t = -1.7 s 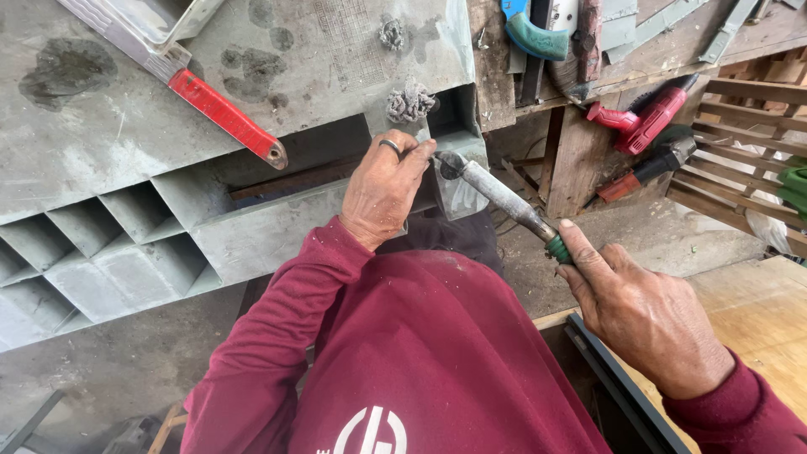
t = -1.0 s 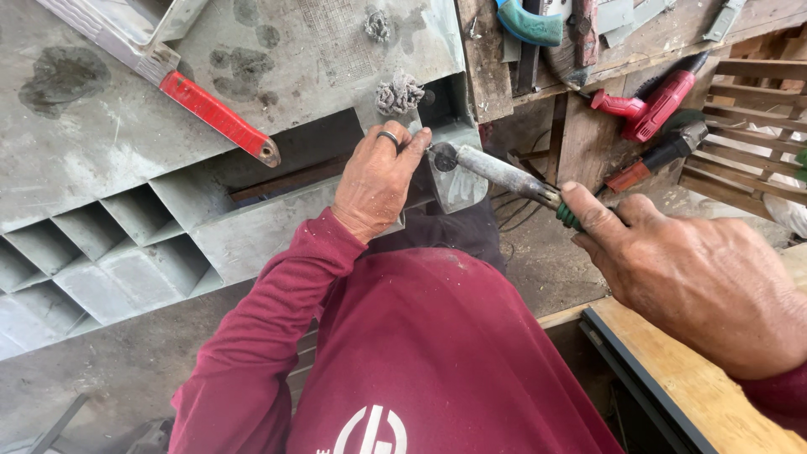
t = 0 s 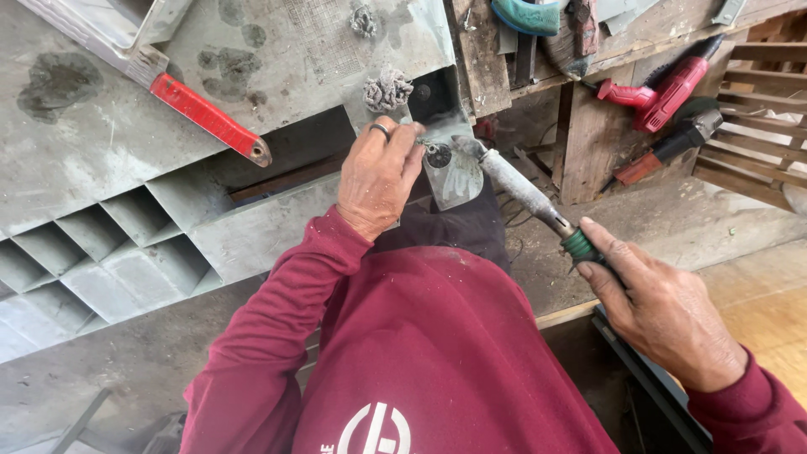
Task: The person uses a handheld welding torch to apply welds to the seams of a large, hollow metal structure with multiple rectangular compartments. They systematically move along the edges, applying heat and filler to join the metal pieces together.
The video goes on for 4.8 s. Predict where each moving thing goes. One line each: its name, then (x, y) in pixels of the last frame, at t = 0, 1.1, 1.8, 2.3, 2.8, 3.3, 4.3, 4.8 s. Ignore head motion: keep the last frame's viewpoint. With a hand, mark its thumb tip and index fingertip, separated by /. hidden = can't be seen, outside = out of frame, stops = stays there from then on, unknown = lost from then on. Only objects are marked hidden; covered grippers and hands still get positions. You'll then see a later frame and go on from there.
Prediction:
soldering iron with green and black handle: (550, 216) (535, 203) (555, 208) (530, 211) (526, 205) (571, 156) (649, 33) (670, 27)
left hand: (419, 152)/(418, 136) (423, 153)/(419, 143) (423, 152)/(420, 145) (425, 151)/(422, 143) (425, 145)/(416, 146) (440, 137)/(427, 146) (486, 117)/(477, 104) (480, 113)/(474, 104)
right hand: (586, 274)/(586, 218) (571, 259)/(572, 194) (592, 267)/(595, 204) (568, 268)/(567, 208) (564, 263)/(562, 202) (626, 204)/(607, 134) (763, 38)/outside (796, 27)/outside

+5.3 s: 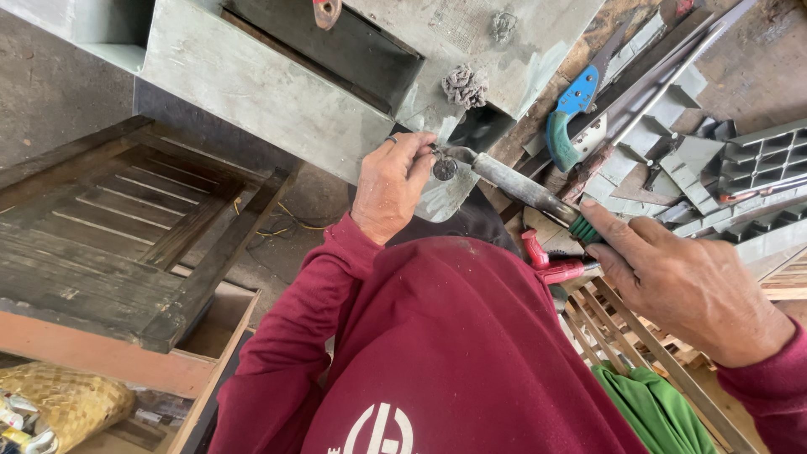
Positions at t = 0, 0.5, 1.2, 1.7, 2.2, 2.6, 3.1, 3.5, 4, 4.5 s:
soldering iron with green and black handle: (555, 207) (567, 198) (541, 204) (541, 180) (545, 167) (551, 160) (542, 172) (536, 165) (550, 162) (548, 154)
left hand: (430, 156)/(432, 137) (442, 152)/(441, 145) (415, 128)/(410, 92) (410, 72)/(398, 42) (405, 64)/(394, 37) (403, 60)/(391, 33) (398, 58)/(388, 34) stops
right hand: (598, 261)/(584, 203) (604, 249)/(602, 197) (580, 249)/(577, 207) (584, 224)/(573, 171) (594, 210)/(582, 158) (603, 200)/(587, 148) (600, 213)/(576, 160) (591, 205)/(569, 153) (604, 202)/(584, 144) (600, 192)/(575, 134)

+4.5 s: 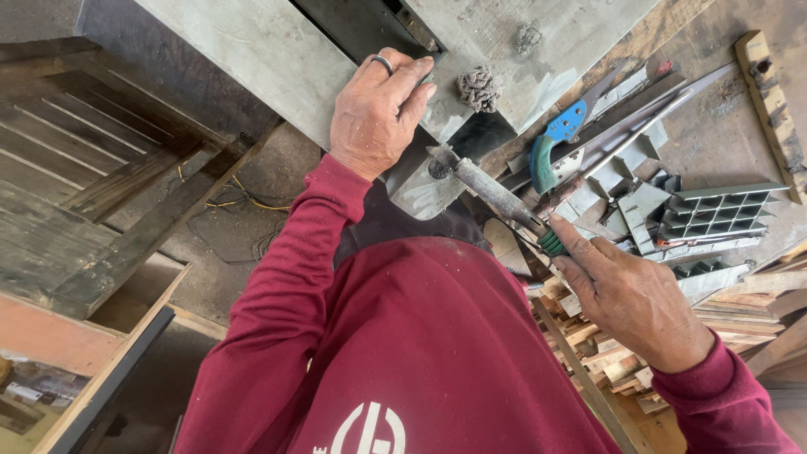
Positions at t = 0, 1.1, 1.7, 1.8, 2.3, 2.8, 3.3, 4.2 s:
soldering iron with green and black handle: (527, 221) (531, 212) (528, 220) (518, 232) (483, 259) (471, 258) (481, 257) (510, 257)
left hand: (429, 85)/(429, 60) (429, 81)/(428, 56) (426, 80)/(428, 55) (428, 80)/(430, 55) (440, 106)/(445, 83) (443, 108)/(450, 83) (441, 106)/(446, 83) (445, 108)/(447, 90)
right hand: (558, 268)/(554, 213) (565, 262)/(563, 211) (560, 273)/(561, 220) (549, 286)/(547, 251) (499, 326)/(510, 259) (469, 319)/(497, 272) (477, 316)/(504, 265) (518, 319)/(539, 264)

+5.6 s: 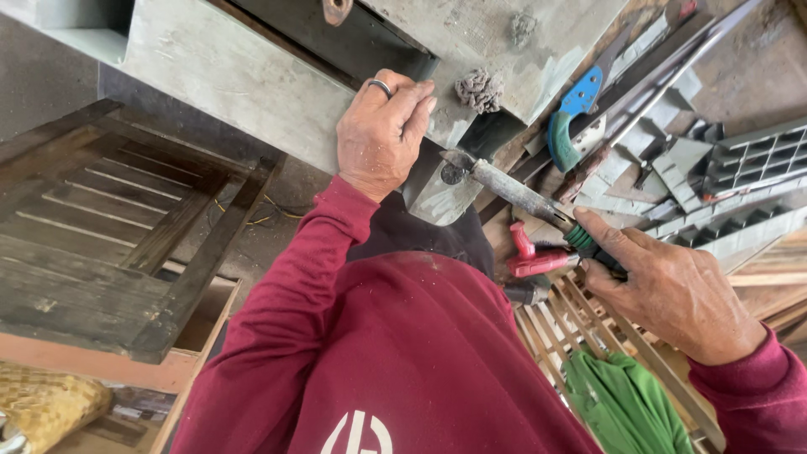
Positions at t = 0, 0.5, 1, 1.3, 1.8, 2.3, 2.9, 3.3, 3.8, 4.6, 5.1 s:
soldering iron with green and black handle: (552, 214) (588, 187) (604, 157) (620, 150) (620, 157) (604, 138) (589, 151) (601, 156) (592, 186) (593, 177) (595, 172)
left hand: (429, 99)/(429, 88) (457, 197)/(428, 158) (482, 188)/(436, 150) (488, 185)/(441, 146) (485, 180)/(439, 143) (489, 181)/(440, 140) (486, 178)/(436, 136) (491, 182)/(441, 136) (479, 184)/(438, 132) stops
right hand: (582, 273)/(586, 209) (634, 238)/(615, 171) (656, 209)/(639, 143) (683, 206)/(664, 135) (686, 209)/(656, 137) (672, 186)/(645, 116) (651, 198)/(621, 135) (657, 204)/(645, 164) (642, 236)/(617, 187) (666, 194)/(616, 173) (663, 174)/(612, 171)

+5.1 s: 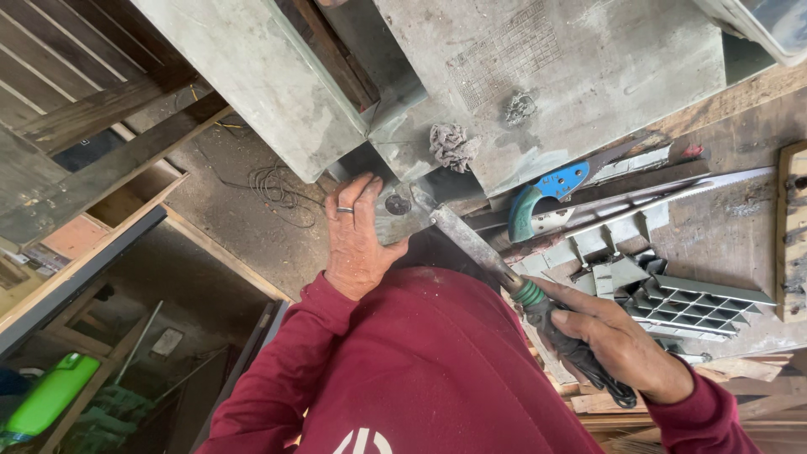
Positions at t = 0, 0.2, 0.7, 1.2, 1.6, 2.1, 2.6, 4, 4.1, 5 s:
soldering iron with green and black handle: (511, 279) (518, 278) (525, 269) (533, 260) (528, 255) (525, 264) (517, 263) (520, 250) (520, 250) (506, 249)
left hand: (406, 233)/(378, 181) (405, 231)/(377, 179) (405, 230)/(378, 175) (405, 229)/(377, 175) (404, 228)/(372, 172) (402, 226)/(371, 168) (399, 229)/(367, 169) (397, 226)/(366, 168) (398, 230)/(366, 168) (394, 226)/(358, 163)
right hand: (560, 314)/(528, 283) (571, 308)/(531, 283) (582, 288)/(540, 286) (603, 268)/(572, 294) (598, 263)/(549, 274) (592, 275)/(556, 293) (586, 282)/(537, 308) (580, 264)/(548, 287) (576, 260)/(534, 265) (563, 254)/(555, 301)

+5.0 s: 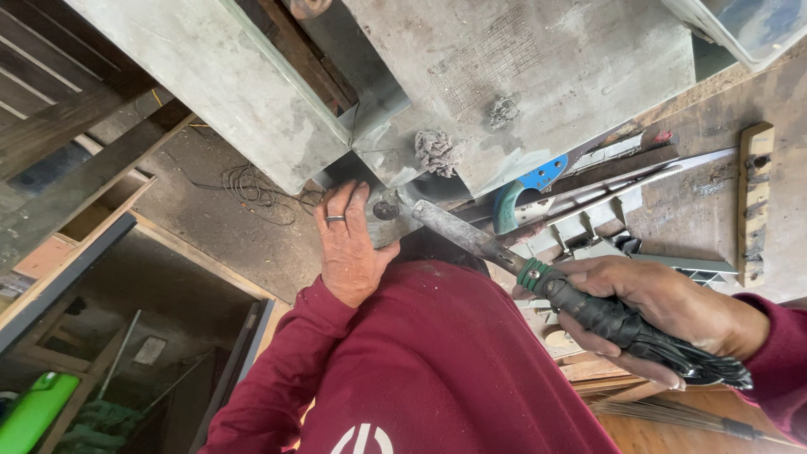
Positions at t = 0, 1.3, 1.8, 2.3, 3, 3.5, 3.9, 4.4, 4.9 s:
soldering iron with green and black handle: (523, 269) (502, 265) (496, 251) (495, 235) (536, 243) (499, 243) (509, 251) (515, 252) (495, 259)
crumpled gray rag: (435, 151) (435, 151) (435, 151) (435, 151) (401, 84) (384, 205) (388, 202) (418, 193) hidden
left hand: (401, 242)/(365, 184) (399, 231)/(361, 178) (400, 228)/(357, 174) (396, 220)/(348, 169) (428, 119)/(434, 96) (392, 198)/(386, 188) (389, 213)/(407, 197) (402, 205)/(405, 189) (389, 204)/(392, 194)
right hand: (582, 274)/(575, 319) (538, 317)/(531, 253) (531, 308)/(526, 246) (533, 298)/(534, 239) (518, 313)/(526, 261) (497, 308)/(504, 257) (501, 313)/(504, 265) (500, 316)/(513, 271) (484, 326)/(497, 278)

